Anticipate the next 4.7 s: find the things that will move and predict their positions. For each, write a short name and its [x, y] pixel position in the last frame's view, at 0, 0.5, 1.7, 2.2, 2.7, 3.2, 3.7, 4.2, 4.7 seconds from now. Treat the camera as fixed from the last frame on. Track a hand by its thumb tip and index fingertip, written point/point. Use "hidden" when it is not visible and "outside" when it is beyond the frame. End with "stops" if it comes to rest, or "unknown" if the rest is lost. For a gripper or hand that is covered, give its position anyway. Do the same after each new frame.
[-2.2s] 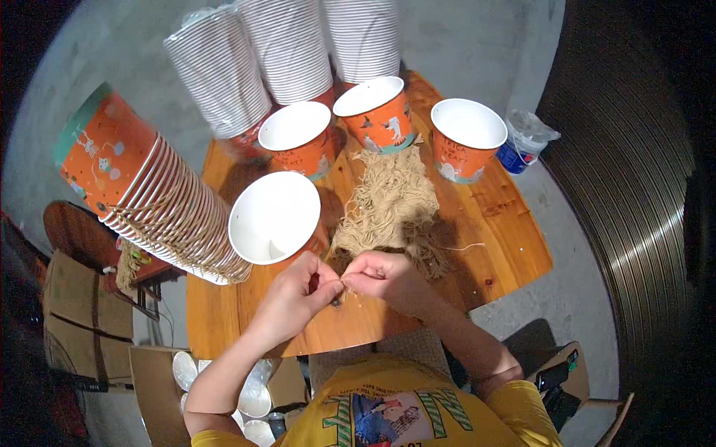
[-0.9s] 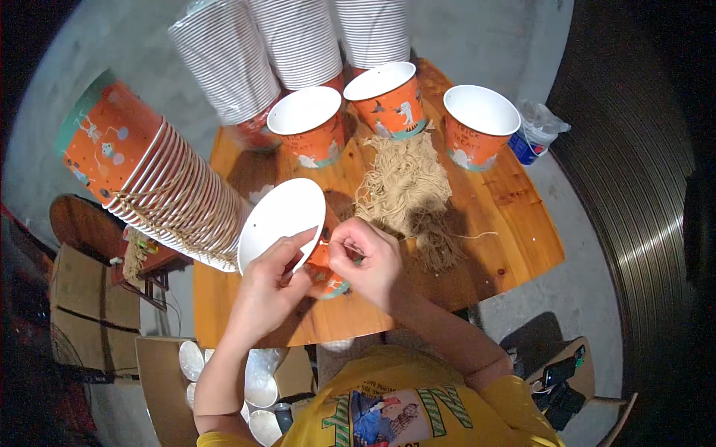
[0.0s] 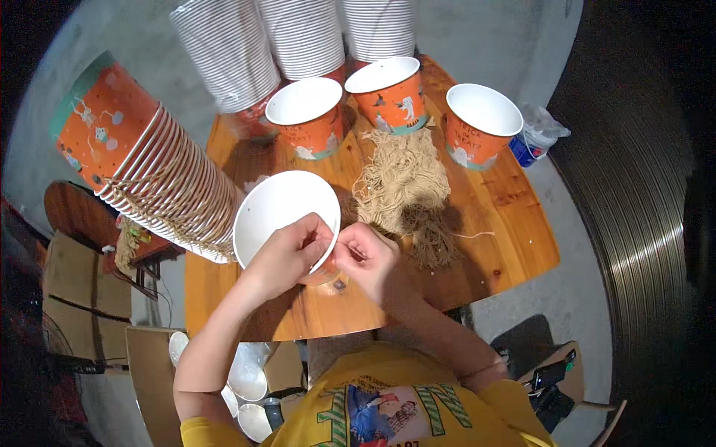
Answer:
piece of jute twine: [343, 253] [342, 241] [343, 230] [353, 224] [336, 239] [353, 230] stops
left hand: [325, 241]/[324, 244] [305, 223]/[301, 216] [336, 228]/[341, 226] [346, 223]/[350, 234] [338, 226]/[344, 221] [340, 233]/[344, 221] [336, 239]/[340, 225] [331, 236]/[329, 230] [335, 232]/[333, 219]
right hand: [342, 250]/[343, 244] [349, 231]/[360, 224] [329, 211]/[322, 215] [366, 228]/[364, 219] [343, 245]/[342, 239] [357, 235]/[357, 221] [350, 233]/[356, 228] [347, 238]/[355, 232] [351, 237]/[355, 234]

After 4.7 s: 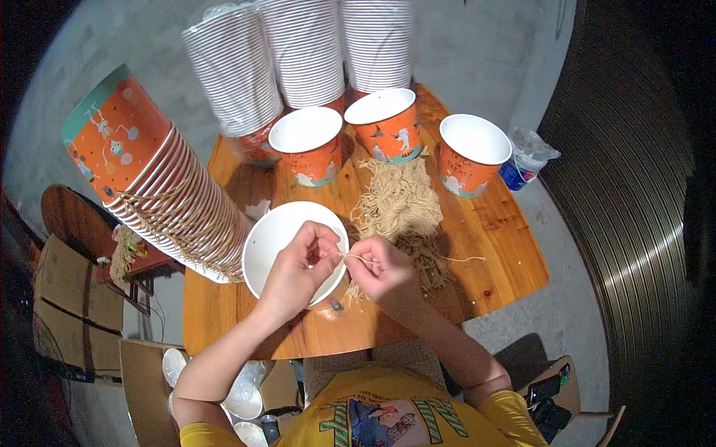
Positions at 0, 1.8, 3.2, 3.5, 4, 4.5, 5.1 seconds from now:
orange Halloween paper bucket: [296, 253] [298, 252] [296, 252] [293, 254] [283, 234] stops
piece of jute twine: [352, 257] [347, 264] [348, 265] [342, 268] [341, 299] [333, 305] [317, 309]
left hand: [336, 257]/[334, 244] [332, 257]/[333, 256] [334, 252]/[330, 252] [336, 254]/[331, 249] [317, 301]/[315, 297] [323, 289]/[342, 290] [308, 266]/[325, 260]
right hand: [350, 261]/[354, 259] [356, 270]/[360, 270] [352, 274]/[353, 269] [343, 279]/[346, 276] [353, 337]/[346, 332] [339, 345]/[334, 342] [332, 363]/[328, 355]

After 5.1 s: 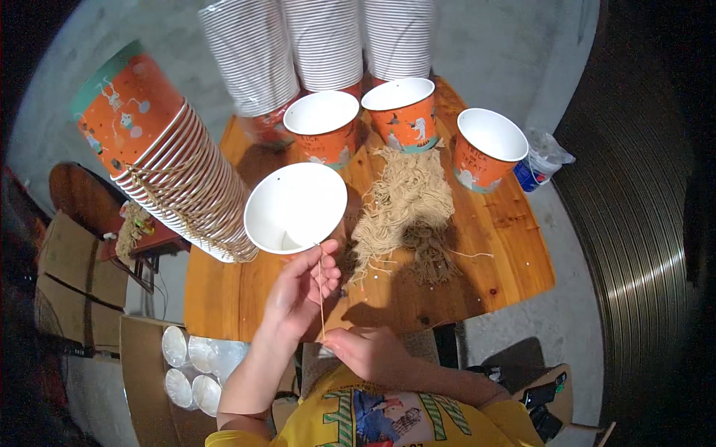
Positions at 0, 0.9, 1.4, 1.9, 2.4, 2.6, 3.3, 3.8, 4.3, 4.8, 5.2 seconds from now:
orange Halloween paper bucket: [298, 212] [298, 212] [298, 212] [298, 212] [292, 205] [301, 207] [302, 233] stops
piece of jute twine: [321, 294] [346, 267] [325, 249] [324, 244] [319, 191] [318, 175] [346, 206] [359, 221] [357, 237] [360, 231] [361, 229]
left hand: [315, 249]/[333, 245] [359, 285]/[362, 257] [326, 276]/[297, 241] [347, 284]/[348, 261] [343, 246]/[333, 214] [290, 264]/[298, 243] [247, 227]/[257, 219] [367, 303]/[357, 283] [346, 308]/[338, 300] [334, 303]/[323, 300] [314, 290]/[308, 274]
right hand: [332, 350]/[328, 342] [386, 330]/[371, 327] [367, 289]/[359, 296] [362, 271]/[351, 278] [280, 277]/[273, 293] [353, 145]/[331, 163] [381, 193]/[375, 204] [394, 225]/[383, 238] [367, 287]/[367, 271] [348, 310]/[350, 304] [346, 288]/[355, 286]

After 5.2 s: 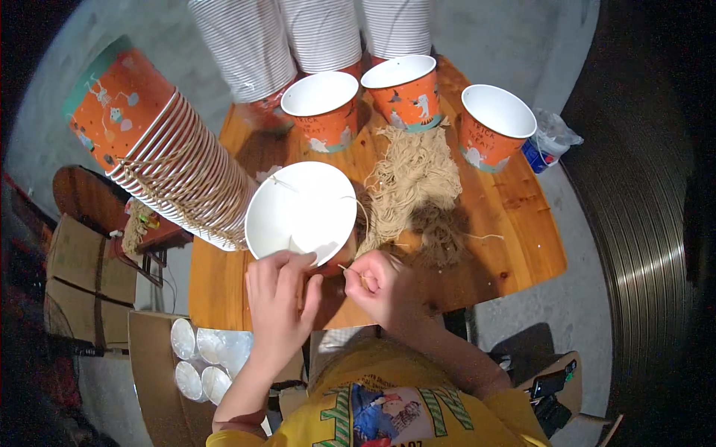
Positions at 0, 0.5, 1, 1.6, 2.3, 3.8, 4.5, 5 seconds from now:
piece of jute twine: [362, 211] [363, 206] [361, 205] [357, 204] [333, 204] [304, 210] [341, 232] [351, 241]
left hand: [314, 277]/[307, 261] [317, 271]/[320, 255] [312, 258]/[314, 244] [321, 239]/[317, 238] [337, 248]/[344, 221] [350, 238]/[357, 239] [346, 245]/[345, 230] [345, 253]/[352, 234]
right hand: [349, 274]/[358, 272] [343, 265]/[354, 264] [340, 260]/[349, 261] [347, 264]/[350, 257] [340, 237]/[342, 239] [344, 258]/[348, 254] [353, 248]/[355, 236] [353, 251]/[361, 245]

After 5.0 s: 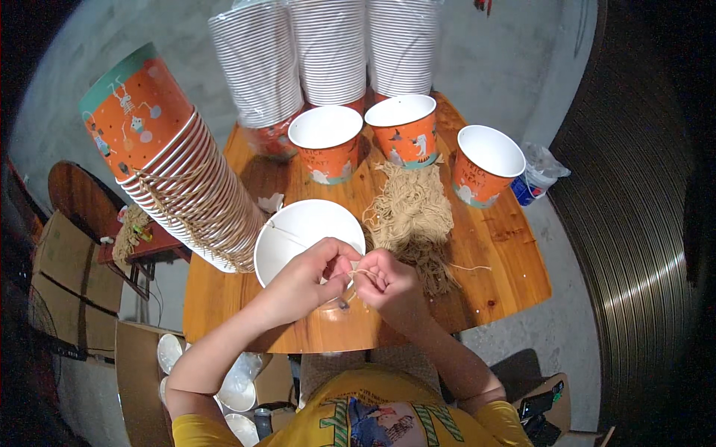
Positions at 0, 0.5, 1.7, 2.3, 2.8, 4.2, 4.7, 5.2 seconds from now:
orange Halloween paper bucket: [310, 251] [309, 251] [309, 250] [309, 250] [309, 250] [305, 247] [307, 249] [314, 237]
piece of jute twine: [354, 269] [352, 273] [352, 266] [349, 262] [353, 264] [347, 269] [344, 276] [353, 293]
left hand: [348, 281]/[355, 263] [342, 279]/[339, 272] [347, 270]/[343, 258] [348, 269]/[343, 256] [352, 273]/[349, 258] [329, 265]/[329, 258] [347, 305]/[359, 300] [339, 288]/[347, 288]
right hand: [355, 278]/[363, 273] [358, 276]/[365, 272] [360, 272]/[366, 270] [361, 273]/[366, 265] [364, 270]/[366, 267] [348, 299]/[353, 292] [361, 319]/[366, 309] [356, 328]/[351, 325]

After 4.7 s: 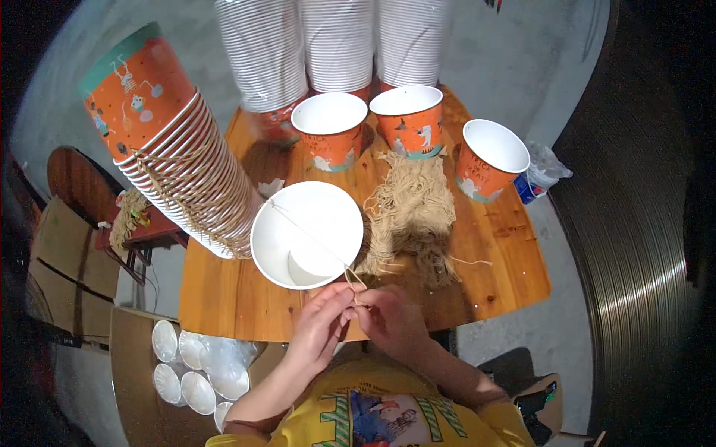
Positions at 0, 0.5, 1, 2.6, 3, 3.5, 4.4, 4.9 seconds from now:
orange Halloween paper bucket: [308, 236] [315, 223] [336, 207] [99, 9] [115, 58] [130, 84] [137, 92] [137, 92]
piece of jute twine: [343, 265] [353, 282] [349, 253] hidden [137, 162] [137, 162] [137, 162] hidden
orange Halloween paper bucket: [408, 122] [408, 122] [408, 122] [408, 122] [408, 122] [408, 122] [402, 112] [422, 107]
left hand: [347, 295]/[359, 290] [339, 276]/[347, 277] [319, 265]/[326, 267] unknown
right hand: [361, 310]/[367, 300] [356, 318]/[351, 315] [342, 329]/[332, 320] outside [155, 42]/[163, 25] [175, 78]/[184, 52] [406, 106]/[405, 96] [435, 123]/[438, 119]

